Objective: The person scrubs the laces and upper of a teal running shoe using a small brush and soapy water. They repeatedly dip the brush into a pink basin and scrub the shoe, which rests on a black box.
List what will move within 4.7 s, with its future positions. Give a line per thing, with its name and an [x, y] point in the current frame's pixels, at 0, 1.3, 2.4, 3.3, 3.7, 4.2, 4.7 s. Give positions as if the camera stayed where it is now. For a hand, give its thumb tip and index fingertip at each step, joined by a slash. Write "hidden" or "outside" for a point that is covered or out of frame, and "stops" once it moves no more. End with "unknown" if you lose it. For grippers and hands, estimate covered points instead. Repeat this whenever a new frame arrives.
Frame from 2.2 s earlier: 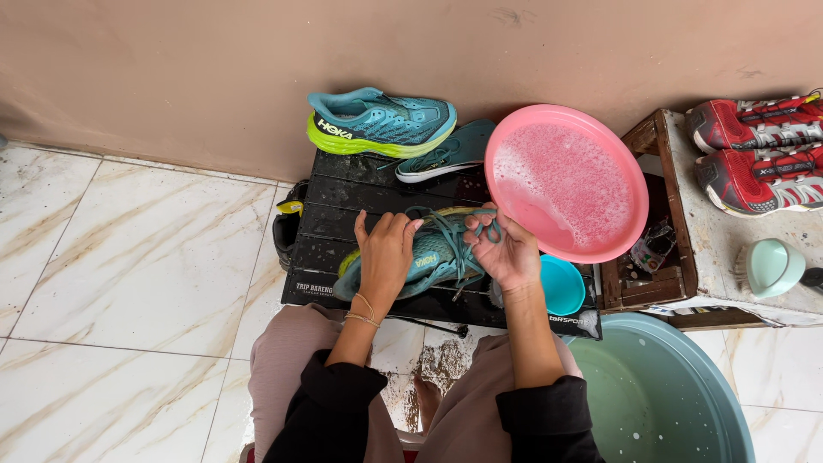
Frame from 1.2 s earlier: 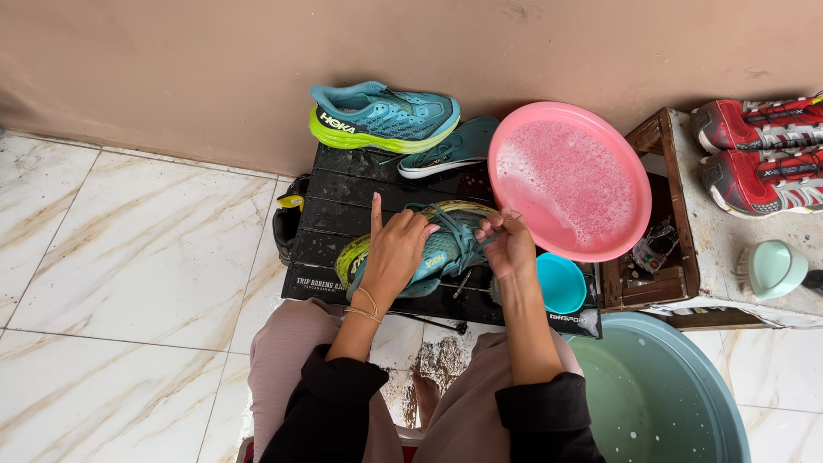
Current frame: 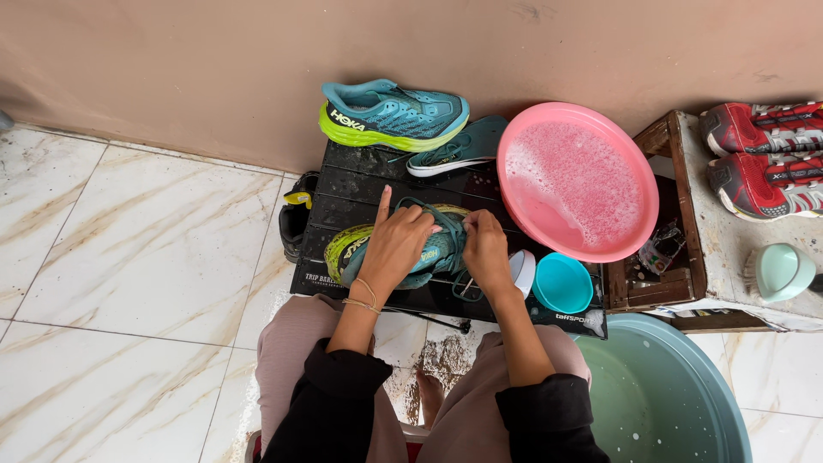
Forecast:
left hand: [437, 225]/[426, 229] [464, 253]/[457, 250] [454, 236]/[445, 241] [441, 252]/[441, 241] [440, 265]/[445, 240] [439, 264]/[435, 263] [435, 252]/[428, 253]
right hand: [469, 225]/[468, 223] [475, 227]/[468, 229] [490, 227]/[491, 227] [487, 225]/[487, 209] [460, 260]/[467, 264] [462, 257]/[466, 261] [479, 243]/[469, 244]

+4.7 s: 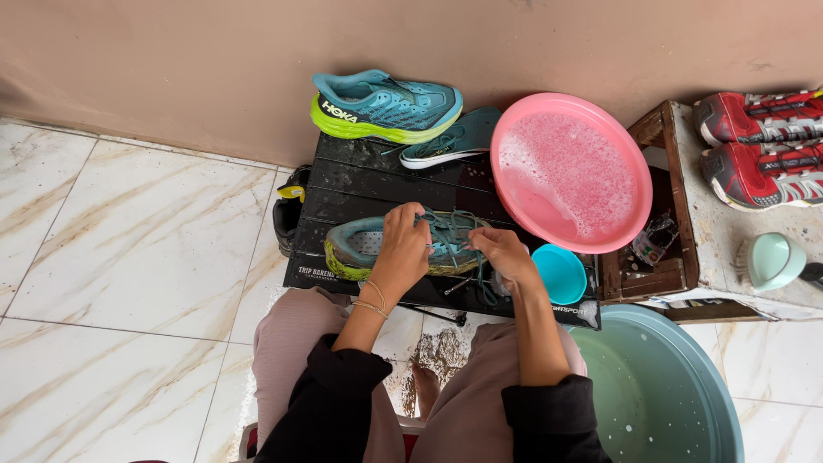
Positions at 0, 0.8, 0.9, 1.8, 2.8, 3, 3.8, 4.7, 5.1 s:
teal shoelace: [458, 244] [469, 244] [464, 239] [464, 233] [471, 226] [469, 231] [471, 234] [464, 245] [462, 251]
left hand: [429, 245]/[422, 247] [437, 254]/[435, 235] [458, 258]/[462, 228] [461, 237]/[454, 238] [461, 210]/[459, 230] [467, 218]/[463, 224] [467, 235]/[464, 236] [456, 253]/[454, 245] [457, 251]/[460, 243]
right hand: [473, 237]/[463, 238] [489, 215]/[490, 206] [479, 221]/[479, 211] [485, 209]/[475, 210] [469, 249]/[466, 225] [464, 238]/[464, 235] [480, 229]/[479, 223] [470, 263]/[475, 258] [471, 249]/[475, 243]

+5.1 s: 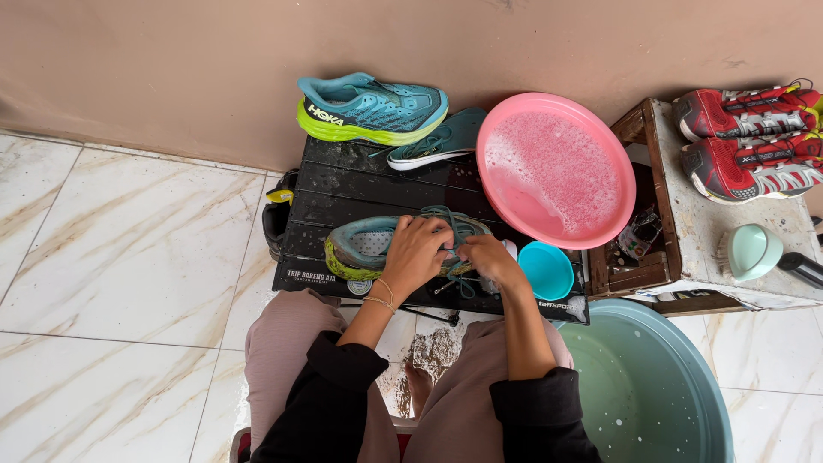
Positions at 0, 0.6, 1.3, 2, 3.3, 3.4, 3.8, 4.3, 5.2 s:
teal shoelace: [453, 250] [452, 241] [448, 238] [464, 231] [460, 230] [456, 236] [454, 234] [533, 276] [460, 242]
left hand: [447, 250]/[449, 241] [441, 246]/[436, 245] [442, 243]/[435, 243] [438, 237]/[436, 237] [448, 224]/[458, 228] [454, 226]/[462, 236] [437, 246]/[442, 222] [446, 253]/[440, 232] [450, 247]/[452, 216]
right hand: [462, 247]/[466, 241] [451, 247]/[462, 259] [456, 242]/[454, 257] [475, 227]/[485, 215] [473, 241]/[472, 221] [454, 254]/[455, 225] [459, 228]/[456, 231] [564, 265]/[553, 281] [467, 232]/[457, 235]

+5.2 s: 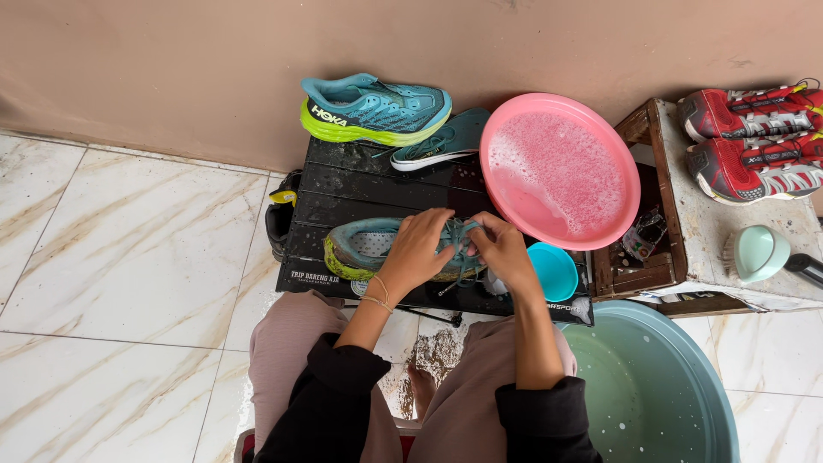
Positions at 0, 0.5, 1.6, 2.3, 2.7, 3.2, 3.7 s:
teal shoelace: [463, 239] [459, 244] [463, 264] [461, 264] [455, 259] [446, 260] [466, 237]
left hand: [453, 244]/[455, 214] [447, 237]/[455, 227] [448, 249]/[447, 242] [440, 246]/[435, 231] [442, 225]/[433, 224] [428, 213]/[426, 215] [481, 243]/[485, 240]
right hand: [470, 230]/[460, 232] [461, 240]/[454, 236] [470, 254]/[460, 249] [463, 252]/[465, 244] [463, 242]/[467, 237] [437, 241]/[440, 242] [478, 230]/[466, 201]

